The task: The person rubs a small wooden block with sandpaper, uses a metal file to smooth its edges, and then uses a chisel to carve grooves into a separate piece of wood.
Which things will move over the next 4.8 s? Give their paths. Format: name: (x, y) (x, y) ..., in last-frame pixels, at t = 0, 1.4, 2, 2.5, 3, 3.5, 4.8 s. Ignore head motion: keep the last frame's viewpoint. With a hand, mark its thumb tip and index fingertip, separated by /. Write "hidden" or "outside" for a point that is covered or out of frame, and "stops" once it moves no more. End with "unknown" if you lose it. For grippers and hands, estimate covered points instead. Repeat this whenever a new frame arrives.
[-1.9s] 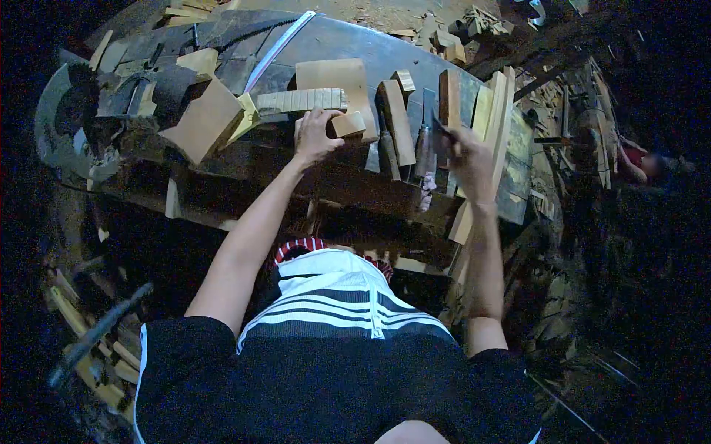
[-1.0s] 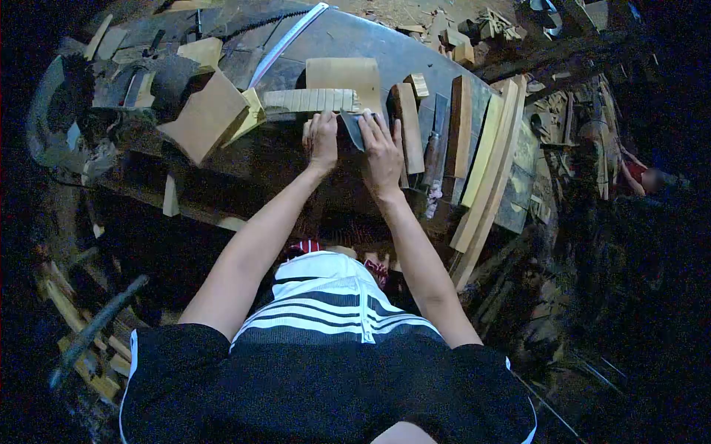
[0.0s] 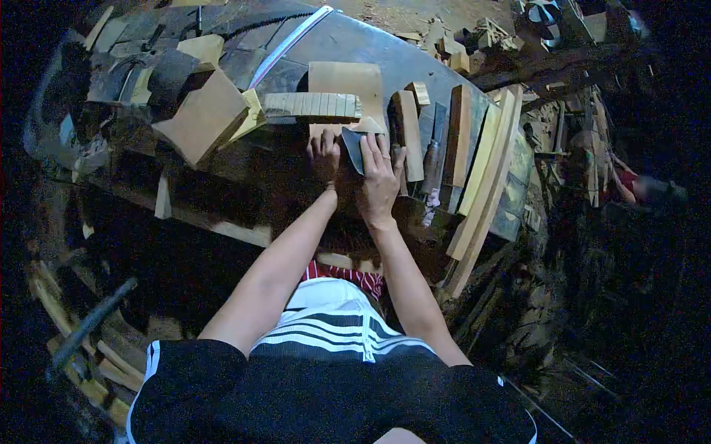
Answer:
small wooden block: (366, 128) (365, 134) (363, 132) (369, 137) (360, 134) (351, 131) (380, 146)
dark sandpaper sheet: (355, 149) (421, 189) (391, 204) (406, 170) (365, 139) (375, 131) (427, 152)
left hand: (340, 142)/(339, 135) (370, 149)/(358, 121) (373, 145)/(356, 122) (367, 153)/(356, 126) (344, 156)/(339, 136) (342, 147)/(348, 135) (370, 167)/(371, 127)
right hand: (367, 156)/(368, 131) (415, 191)/(415, 195) (386, 207)/(393, 197) (400, 181)/(415, 157) (376, 163)/(375, 129) (383, 156)/(383, 122) (431, 152)/(413, 149)

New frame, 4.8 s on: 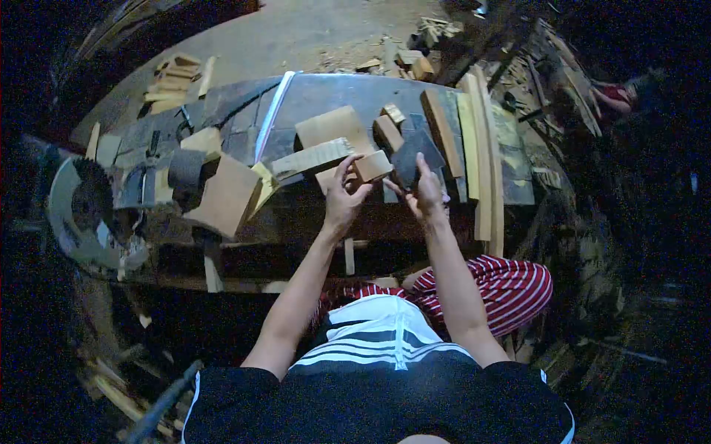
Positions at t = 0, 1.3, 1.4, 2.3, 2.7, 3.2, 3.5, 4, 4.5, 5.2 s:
small wooden block: (372, 168) (372, 160) (375, 161) (367, 155) (353, 156) (357, 156) (368, 153) (357, 156) stops
dark sandpaper sheet: (416, 158) (416, 175) (414, 176) (369, 166) (371, 151) (372, 147) (371, 163) (374, 148) stops
left hand: (372, 186)/(360, 156) (372, 151)/(360, 139) (373, 155)/(359, 139) (353, 166)/(356, 152) (353, 169)/(357, 153) (353, 175)/(356, 156) (354, 171)/(359, 153) stops
right hand: (418, 157)/(404, 160) (411, 177)/(404, 185) (409, 179)/(403, 188) (380, 189)/(372, 158) (380, 175)/(374, 147) (381, 173)/(372, 145) (385, 188)/(374, 157) (382, 172)/(378, 144) (383, 175)/(377, 147) (382, 180)/(377, 154)

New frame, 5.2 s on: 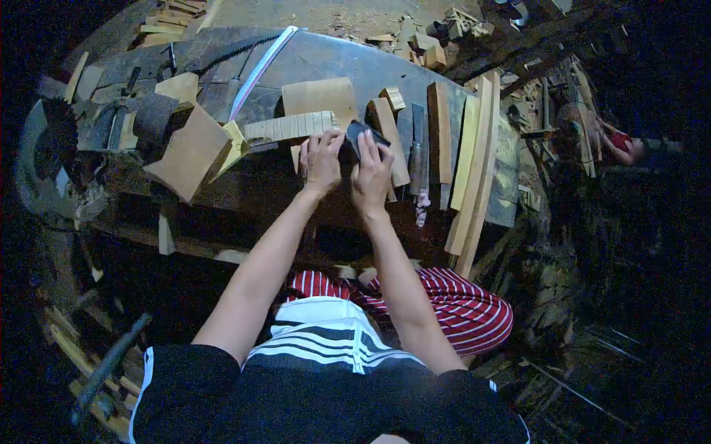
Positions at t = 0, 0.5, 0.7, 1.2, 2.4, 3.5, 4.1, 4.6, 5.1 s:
small wooden block: (346, 139) (349, 139) (350, 140) (364, 147) (359, 144) hidden hidden (361, 145) (363, 142)
dark sandpaper sheet: (362, 137) (361, 139) (364, 154) (413, 167) (371, 162) (365, 141) (367, 145) (365, 165) (394, 152)
left hand: (337, 152)/(344, 136) (335, 150)/(342, 134) (340, 156)/(345, 135) (357, 165)/(357, 129) (343, 153)/(346, 135) (339, 150)/(347, 136) (339, 151)/(347, 135) (342, 153)/(348, 137) (353, 164)/(351, 130)
right hand: (364, 172)/(365, 142) (364, 168)/(364, 138) (365, 179)/(370, 152) (410, 168)/(396, 169) (364, 185)/(362, 152) (357, 171)/(357, 139) (359, 174)/(358, 141) (362, 188)/(359, 155) (394, 149)/(381, 154)

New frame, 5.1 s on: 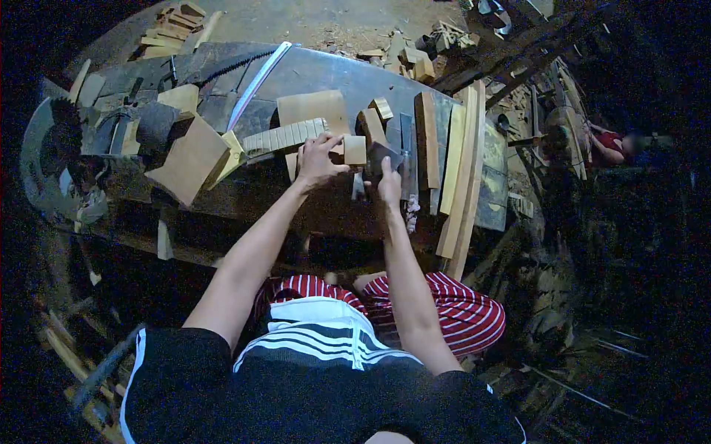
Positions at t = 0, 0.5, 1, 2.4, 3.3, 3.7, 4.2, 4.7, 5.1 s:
small wooden block: (353, 150) (352, 153) (347, 153) (349, 149) (328, 152) (331, 155) (334, 158) (357, 167) (385, 195)
dark sandpaper sheet: (383, 159) (376, 163) (366, 156) (360, 167) (348, 153) (348, 154) (350, 136) (410, 159) (410, 159)
left hand: (344, 171)/(342, 139) (352, 170)/(349, 128) (345, 166)/(344, 142) (336, 163)/(344, 144) (326, 170)/(330, 149) (322, 166)/(329, 147) (330, 172)/(329, 147) (351, 188)/(345, 151) (368, 199)/(371, 183)
right hand: (383, 156)/(371, 161) (380, 157)/(362, 174) (364, 168)/(365, 154) (356, 190)/(355, 159) (344, 181)/(345, 150) (347, 184)/(344, 154) (346, 154)/(352, 136) (371, 166)/(372, 158) (378, 194)/(369, 188)

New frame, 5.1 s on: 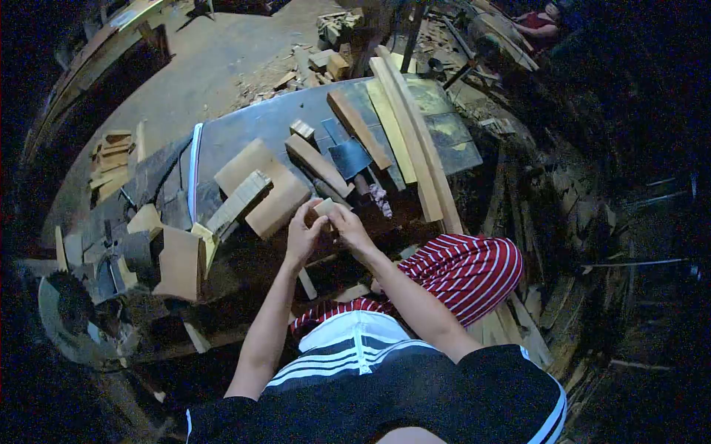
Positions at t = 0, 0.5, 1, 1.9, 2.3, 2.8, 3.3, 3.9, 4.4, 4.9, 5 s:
small wooden block: (324, 209) (445, 151) stops
dark sandpaper sheet: (350, 158) (350, 158) (350, 158) (350, 158) (350, 158) (350, 158) (345, 156) (349, 153) (351, 144) (331, 156) (331, 156)
chunky wooden block with rough end: (302, 131) (302, 131) (302, 131) (295, 174) (282, 222) (264, 255) (277, 229) (286, 240) (276, 227) (285, 210) (286, 206)
left hand: (325, 217)/(321, 201) (296, 205)/(297, 199) (294, 180)/(290, 172) (297, 198)/(282, 158) (266, 215)/(279, 198) (243, 234)/(268, 229) (255, 228)/(290, 200) (269, 269)/(314, 216) (256, 206)/(284, 200) (281, 201)/(283, 186) (292, 207)/(276, 185)
right hand: (330, 208)/(324, 206) (449, 150)/(446, 151) (442, 156)/(454, 150) (341, 180)/(340, 166) (300, 212)/(293, 197) (334, 205)/(331, 189) (358, 175)/(343, 154) (349, 171)/(356, 160) (353, 156)/(365, 166) (356, 144)/(366, 127) (368, 152)/(373, 140)

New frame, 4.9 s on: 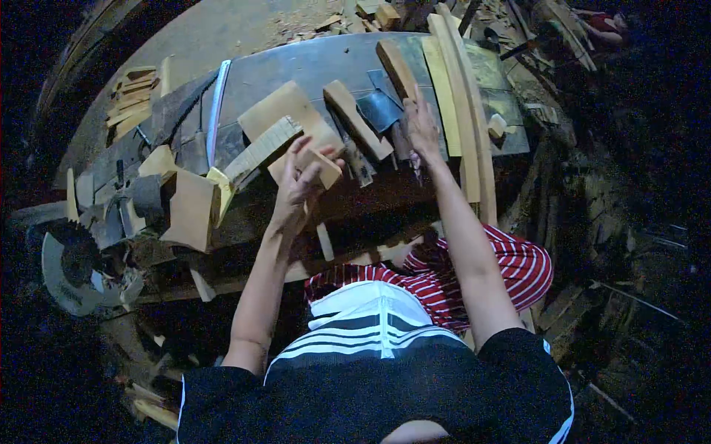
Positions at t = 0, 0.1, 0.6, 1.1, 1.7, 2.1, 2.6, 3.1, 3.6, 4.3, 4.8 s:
chunky wooden block with rough end: (318, 169) (318, 163) (321, 154) (315, 151) (311, 148) (308, 157) (311, 169) (310, 174) (307, 174) (309, 157) (318, 160)
wide chisel with wooden handle: (398, 138) (398, 138) (396, 123) (405, 143) (380, 151) (407, 118) (432, 124) (432, 124) (432, 124) (437, 122) (443, 109)
left hand: (315, 159)/(319, 141) (326, 166)/(310, 137) (327, 167)/(319, 142) (322, 168)/(314, 137) (318, 162)/(308, 131) (293, 150)/(309, 132) (291, 152)/(315, 145) (308, 166)/(314, 150) (315, 175)/(315, 154) (316, 153)/(307, 141) (325, 158)/(309, 134)
right hand: (405, 104)/(417, 88) (416, 115)/(423, 103) (390, 133)/(401, 115) (408, 154)/(394, 154) (391, 136)/(380, 140) (410, 130)/(418, 108) (381, 132)/(379, 122) (358, 158)/(363, 134) (375, 123)/(378, 117) (430, 115)/(435, 102) (433, 116)/(445, 111)

